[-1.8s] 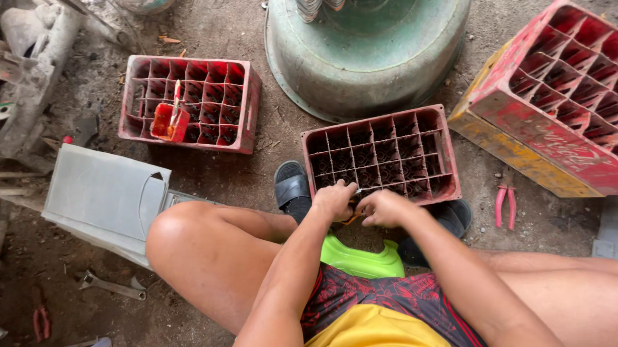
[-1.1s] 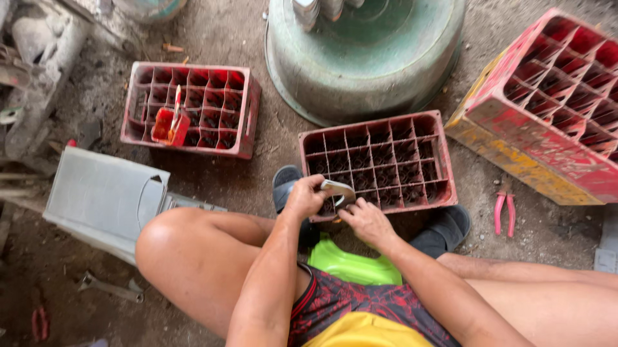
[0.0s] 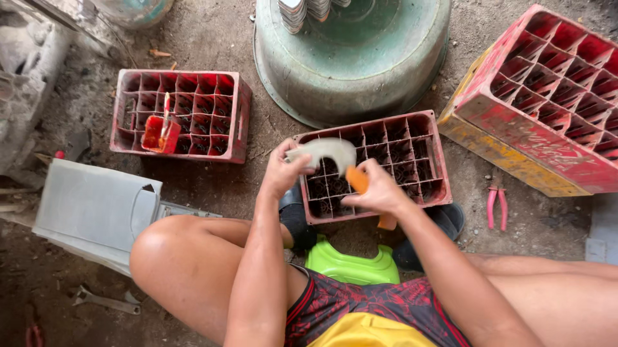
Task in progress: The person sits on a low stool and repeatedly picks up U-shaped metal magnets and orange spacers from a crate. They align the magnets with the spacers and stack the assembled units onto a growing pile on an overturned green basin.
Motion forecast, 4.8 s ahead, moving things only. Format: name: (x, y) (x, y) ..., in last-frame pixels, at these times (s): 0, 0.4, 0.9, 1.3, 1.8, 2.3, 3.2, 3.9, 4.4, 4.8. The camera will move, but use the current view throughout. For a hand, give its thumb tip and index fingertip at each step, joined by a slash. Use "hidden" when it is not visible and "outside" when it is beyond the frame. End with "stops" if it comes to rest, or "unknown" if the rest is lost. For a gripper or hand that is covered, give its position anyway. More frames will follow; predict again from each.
gray U-shaped magnet plate: (326, 150) (332, 160) (356, 150) (343, 155) (341, 138) (358, 153) (334, 151) (357, 147) (365, 148) (392, 150)
gray U-shaped magnet plate: (329, 151) (336, 160) (362, 147) (355, 141) (348, 134) (360, 152) (385, 144) (379, 146) (373, 148) (394, 151)
orange spacer: (367, 191) (353, 159) (372, 157) (408, 147) (367, 158) (364, 155) (392, 147) (374, 142) (374, 152) (403, 153)
left hand: (309, 158)/(306, 156) (330, 141)/(330, 139) (364, 167)/(358, 150) (355, 163)/(345, 135) (350, 158)/(351, 130) (360, 160)/(356, 129) (340, 153)/(340, 139) (354, 152)/(339, 125) (371, 185)/(351, 152) (377, 192)/(371, 172)
right hand: (345, 201)/(359, 173) (345, 175)/(347, 142) (354, 158)/(361, 121) (396, 113)/(398, 96) (356, 146)/(359, 118) (357, 144)/(355, 119) (390, 114)/(385, 109) (376, 122)/(354, 115) (385, 129)/(367, 111) (408, 118)/(392, 113)

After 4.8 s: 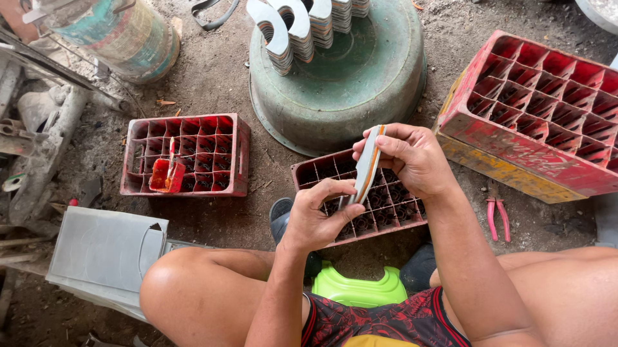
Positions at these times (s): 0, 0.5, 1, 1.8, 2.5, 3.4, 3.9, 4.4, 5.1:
gray U-shaped magnet plate: (365, 167) (367, 161) (368, 170) (370, 184) (374, 199) (363, 190) (377, 199) (365, 187) (369, 191)
gray U-shaped magnet plate: (373, 169) (374, 163) (373, 171) (376, 185) (381, 199) (369, 191) (384, 201) (372, 188) (376, 191)
orange spacer: (371, 168) (371, 162) (371, 171) (373, 184) (378, 199) (366, 190) (381, 200) (369, 187) (373, 191)
left hand: (361, 208)/(354, 190) (363, 189)/(356, 181) (359, 189)/(378, 191) (371, 203)/(380, 208) (376, 206)/(389, 202) (367, 201)/(375, 200) (373, 211)/(385, 218) (365, 203)/(374, 204) (375, 212)/(377, 205)
right hand: (382, 139)/(368, 136) (386, 122)/(381, 118) (365, 177)/(370, 106) (374, 189)/(369, 128) (376, 184)/(371, 137) (369, 196)/(364, 119) (378, 192)/(379, 156) (379, 186)/(370, 122) (367, 165)/(361, 153)

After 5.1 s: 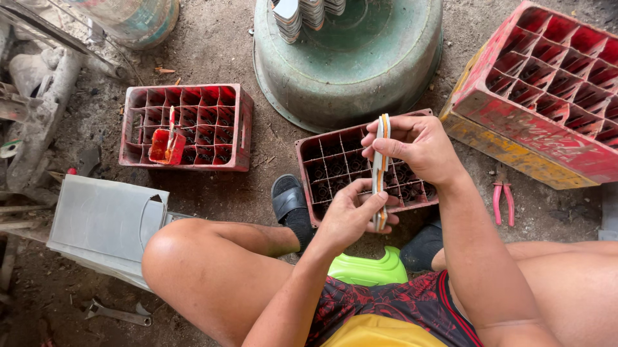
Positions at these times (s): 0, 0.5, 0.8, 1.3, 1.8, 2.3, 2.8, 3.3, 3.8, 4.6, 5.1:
gray U-shaped magnet plate: (378, 172) (379, 170) (379, 183) (370, 164) (378, 176) (378, 188) (371, 167) (377, 185) (324, 81) outside outside
gray U-shaped magnet plate: (385, 172) (386, 171) (386, 184) hidden hidden hidden hidden (381, 186) (332, 80) hidden hidden
orange spacer: (382, 172) (383, 170) (383, 183) hidden hidden hidden hidden (379, 186) (330, 79) hidden hidden
left hand: (383, 194)/(385, 187) (357, 173)/(378, 187) (370, 176)/(379, 204) (343, 169)/(365, 181) (355, 173)/(376, 201) (348, 171)/(378, 206) (348, 167)/(361, 182) (366, 183)/(374, 204) (306, 96)/(309, 121) (348, 124)/(321, 118) (353, 119)/(326, 115)
right hand: (378, 144)/(371, 131) (380, 142)/(373, 129) (408, 108)/(379, 146) (415, 107)/(377, 141) (433, 97)/(399, 148) (444, 97)/(400, 145) (412, 117)/(380, 151) (403, 113)/(385, 151) (320, 82)/(327, 80) outside outside

